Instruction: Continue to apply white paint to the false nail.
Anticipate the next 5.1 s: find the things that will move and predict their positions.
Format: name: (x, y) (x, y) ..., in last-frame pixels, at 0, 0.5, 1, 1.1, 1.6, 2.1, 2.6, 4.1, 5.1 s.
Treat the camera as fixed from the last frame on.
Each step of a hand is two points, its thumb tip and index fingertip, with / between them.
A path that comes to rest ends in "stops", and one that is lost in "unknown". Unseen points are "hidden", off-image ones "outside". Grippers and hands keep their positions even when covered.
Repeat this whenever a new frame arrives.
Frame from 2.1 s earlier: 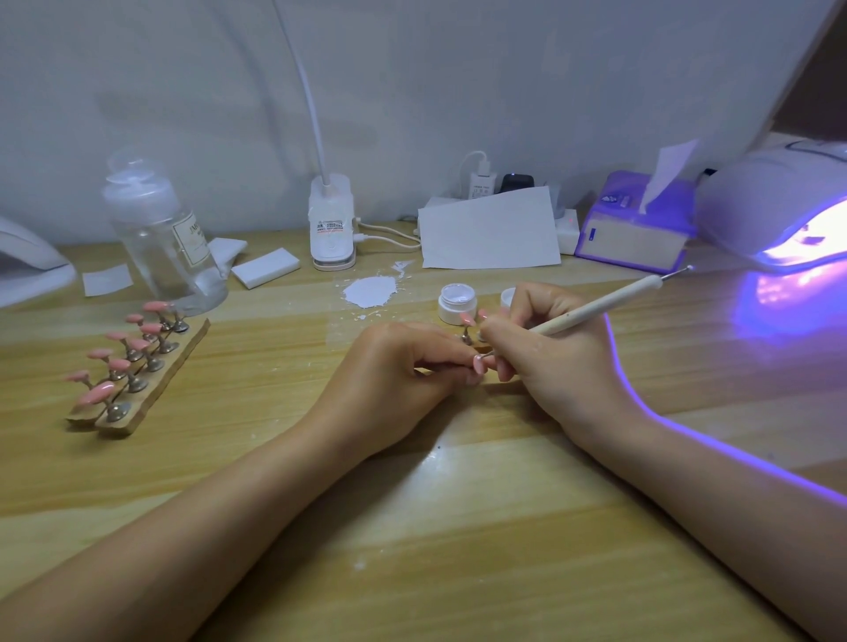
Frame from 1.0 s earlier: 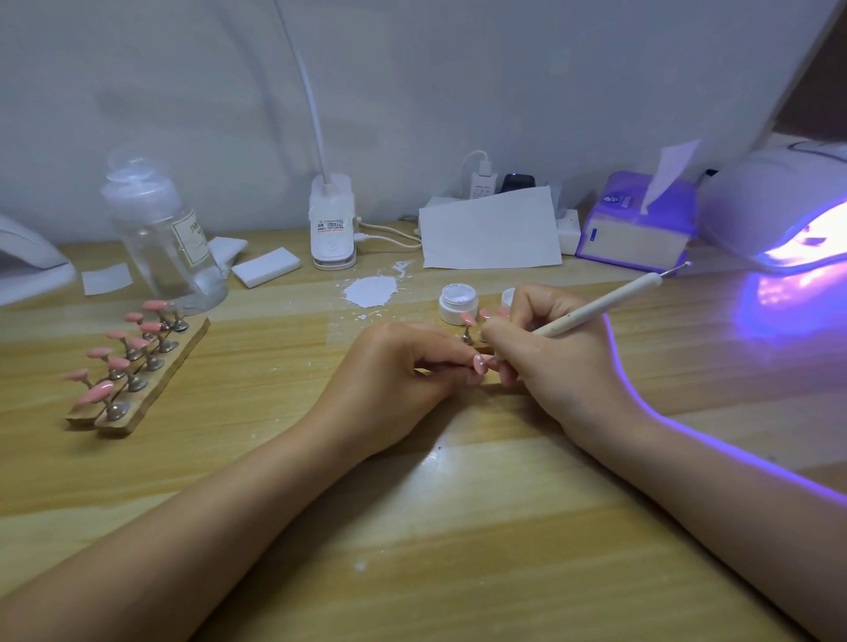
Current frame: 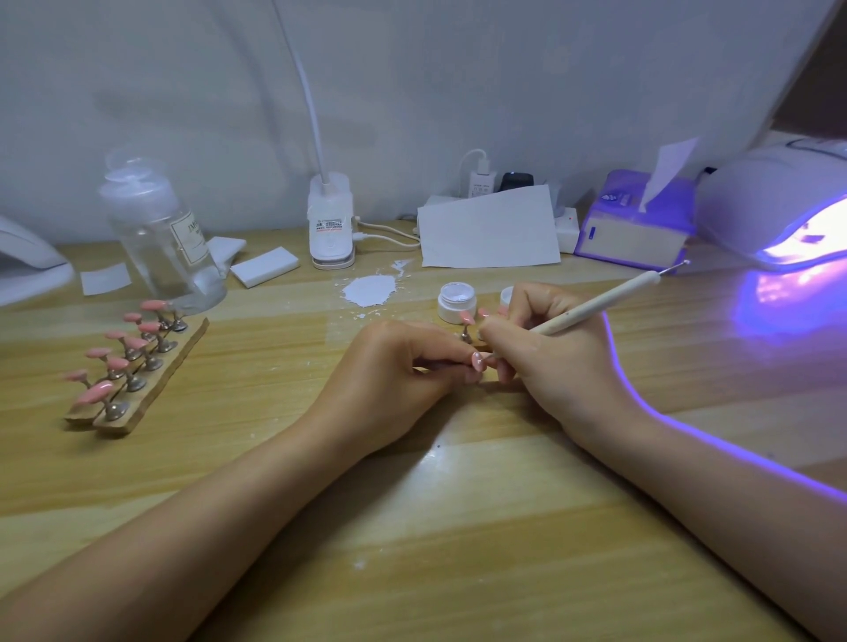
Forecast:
left hand: (473, 370)/(493, 359) (472, 368)/(490, 360) (472, 368)/(493, 357) (472, 368)/(492, 357) (473, 367)/(491, 359) (472, 368)/(493, 357) (475, 368)/(501, 342) (479, 371)/(481, 358) (489, 374)/(486, 360)

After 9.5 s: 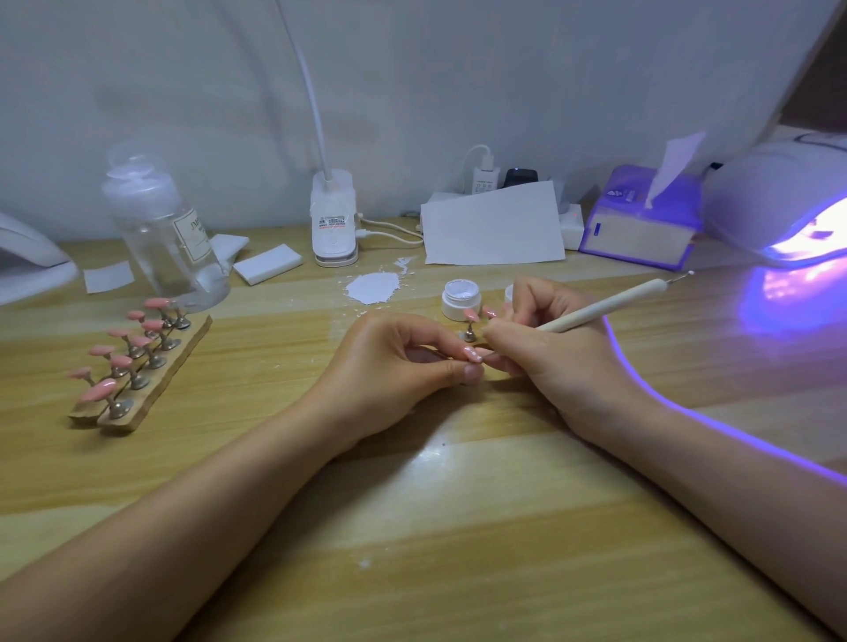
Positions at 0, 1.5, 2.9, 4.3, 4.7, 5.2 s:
white dotting tool: (588, 312) (627, 304) (678, 291) (618, 258) (605, 230) (495, 232)
pink false nail on metal stand: (472, 353) (469, 337) (427, 328) hidden hidden hidden
pink false nail on metal stand: (471, 319) (471, 319) (471, 319) (480, 349) (480, 361) (479, 363)
left hand: (482, 374)/(486, 362) (479, 355)/(481, 350) (431, 344)/(446, 307) (486, 367)/(487, 367) (484, 370)/(488, 375) (482, 372)/(488, 375)
right hand: (475, 325)/(527, 337) (516, 278)/(553, 303) (619, 219)/(584, 266) (607, 195)/(607, 173) (565, 168)/(592, 206) (449, 234)/(475, 262)

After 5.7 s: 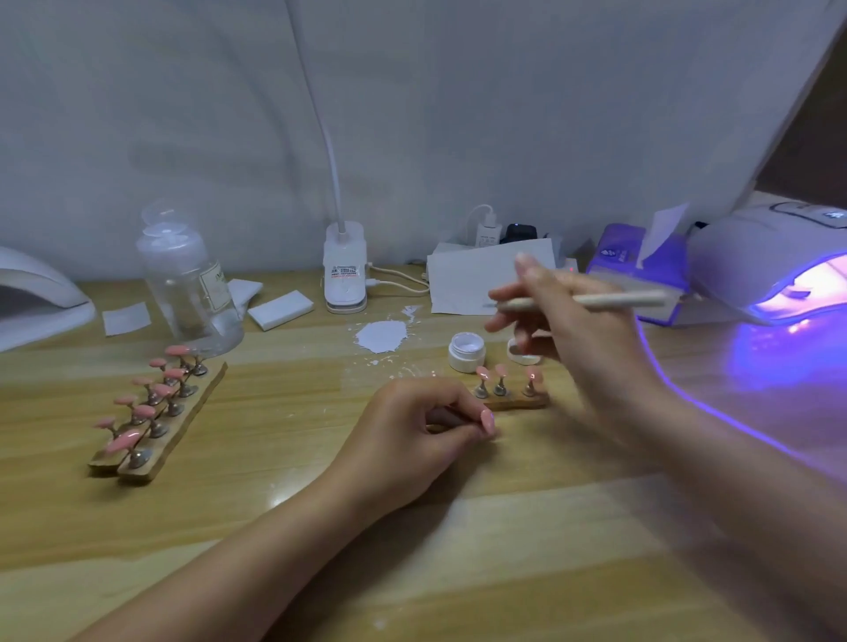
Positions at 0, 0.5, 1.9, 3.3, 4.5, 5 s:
white dotting tool: (582, 302) (605, 382) (596, 374) stops
right hand: (511, 251)/(493, 298) (481, 364)/(537, 405) (484, 380)/(528, 404) (482, 378)/(532, 410) stops

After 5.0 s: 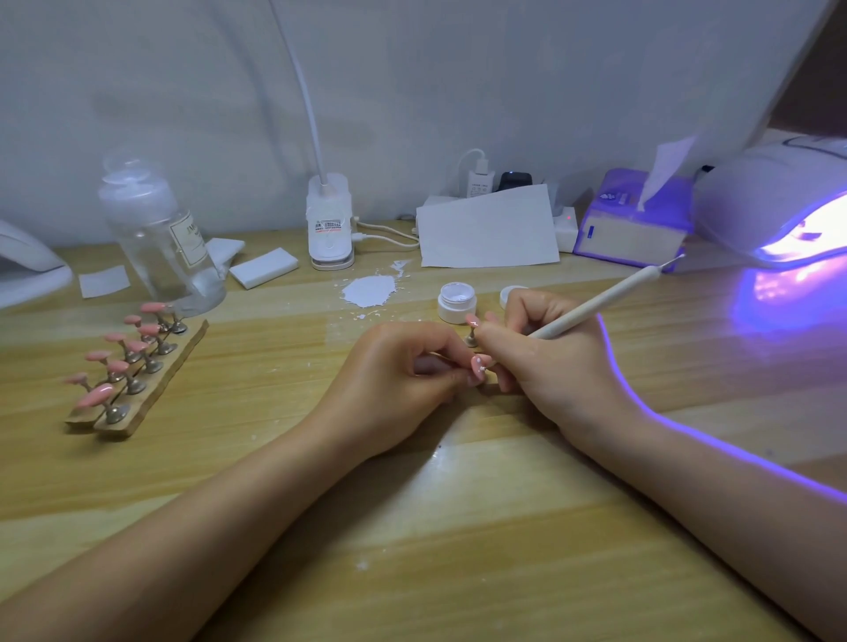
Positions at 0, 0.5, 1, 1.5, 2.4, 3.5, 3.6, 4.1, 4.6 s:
white dotting tool: (588, 308) (588, 309) (585, 310) (589, 310) (602, 322) (601, 323) (602, 317) (597, 317) (594, 317)
pink false nail on metal stand: (478, 368) (479, 368) (479, 368) (478, 368) (471, 350) (486, 366) stops
left hand: (478, 378)/(482, 382) (478, 380)/(484, 383) (477, 379)/(483, 381) (476, 379)/(482, 380) (480, 359)/(503, 356) (480, 377)/(512, 391) (480, 380)/(512, 394) stops
right hand: (467, 321)/(519, 355) (468, 326)/(519, 356) (468, 326)/(521, 355) (470, 321)/(520, 352) (469, 309)/(515, 326) (482, 314)/(530, 334) (483, 312)/(538, 337) (478, 321)/(532, 344) (479, 323)/(528, 345)

